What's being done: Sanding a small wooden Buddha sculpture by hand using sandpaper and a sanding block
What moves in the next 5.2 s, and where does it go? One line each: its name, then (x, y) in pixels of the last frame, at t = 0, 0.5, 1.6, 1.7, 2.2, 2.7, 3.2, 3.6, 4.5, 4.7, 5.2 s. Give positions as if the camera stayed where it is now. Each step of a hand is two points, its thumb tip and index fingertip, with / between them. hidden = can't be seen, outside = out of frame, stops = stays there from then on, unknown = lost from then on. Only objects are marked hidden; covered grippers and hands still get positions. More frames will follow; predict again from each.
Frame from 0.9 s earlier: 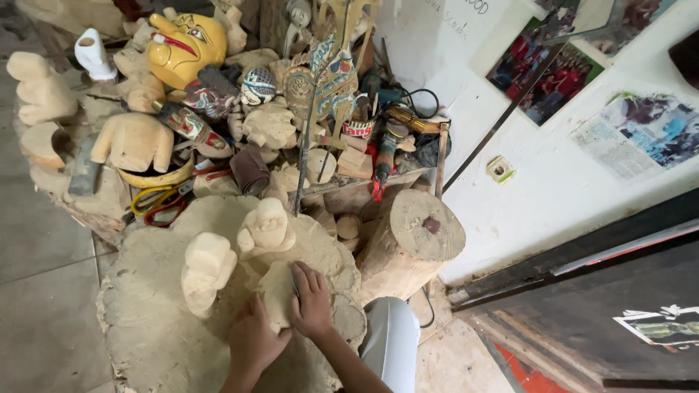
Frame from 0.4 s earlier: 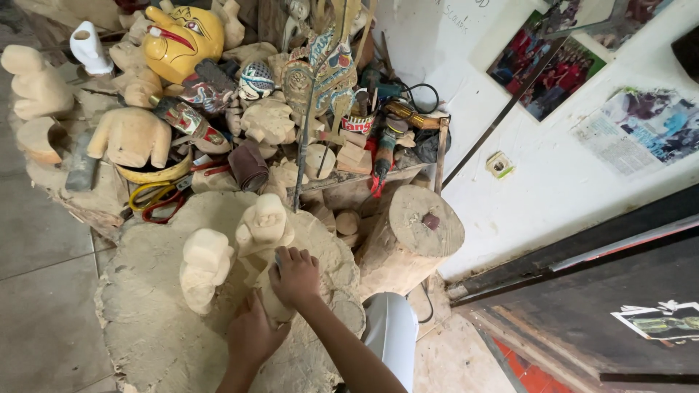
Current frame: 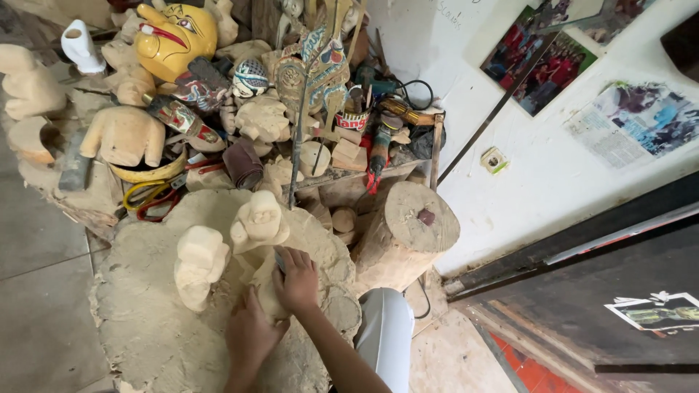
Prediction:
gray-blue sandpaper block: (281, 262) (287, 270) (284, 278) (283, 282) (276, 284) (275, 286) (276, 289) (277, 288) hidden hidden hidden
left hand: (288, 320)/(252, 285) (290, 322)/(255, 283) (282, 310)/(257, 284) (279, 306)/(257, 284) (278, 311)/(254, 286) (285, 317)/(253, 284) (278, 308)/(254, 286) (278, 304)/(257, 286) (289, 318)/(254, 284) (287, 319)/(253, 285) (281, 316)/(249, 286)
right hand: (275, 268)/(277, 248) (283, 280)/(287, 253) (279, 285)/(288, 256) (276, 287)/(286, 258) (270, 290)/(273, 260) (269, 292)/(267, 267) (273, 293)/(270, 266) (274, 294)/(273, 265) (275, 297)/(266, 274) (274, 281)/(268, 261) (263, 297)/(255, 280)

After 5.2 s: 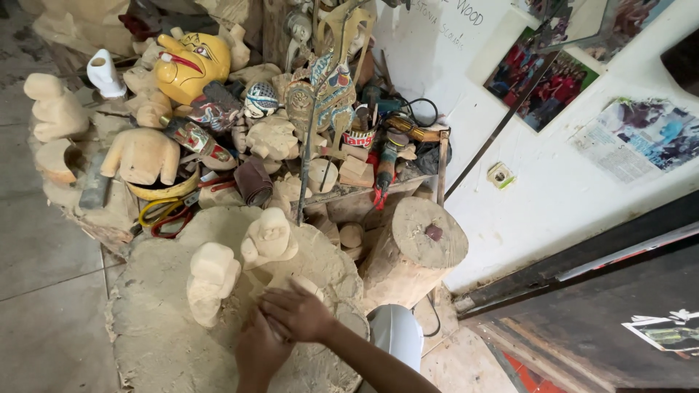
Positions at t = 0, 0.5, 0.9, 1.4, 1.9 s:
right hand: (270, 313)/(263, 296) (280, 297)/(275, 284) (279, 300)/(270, 281) (280, 294)/(275, 282) (274, 299)/(267, 288)

